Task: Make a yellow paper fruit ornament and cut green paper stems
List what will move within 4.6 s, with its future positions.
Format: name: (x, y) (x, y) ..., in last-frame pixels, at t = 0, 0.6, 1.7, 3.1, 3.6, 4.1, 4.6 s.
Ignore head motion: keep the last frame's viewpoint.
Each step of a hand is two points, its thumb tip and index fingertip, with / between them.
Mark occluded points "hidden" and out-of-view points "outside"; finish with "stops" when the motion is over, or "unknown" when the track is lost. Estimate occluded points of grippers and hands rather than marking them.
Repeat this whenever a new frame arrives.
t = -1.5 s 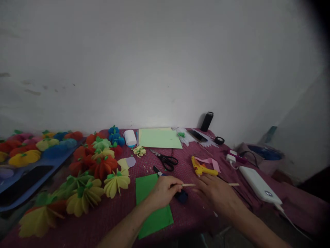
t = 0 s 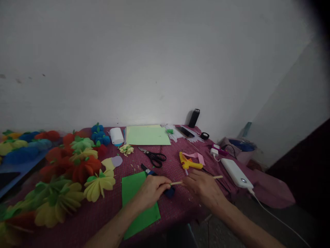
thin wooden stick: (195, 180) (196, 180) (193, 179) (190, 185) (188, 178) (178, 171) (172, 169)
small rolled green paper strip: hidden hidden hidden (166, 179) (158, 169) (151, 164) (163, 176)
left hand: (169, 185)/(173, 188) (170, 183)/(172, 187) (169, 187)/(171, 192) (170, 181)/(169, 183) (164, 171)/(163, 174) (157, 166)/(156, 168) (169, 182)/(169, 185)
right hand: (183, 182)/(186, 188) (183, 181)/(187, 186) (186, 182)/(186, 187) (184, 182)/(187, 192) (189, 182)/(187, 182) (176, 166)/(171, 165) (173, 175)/(168, 170)

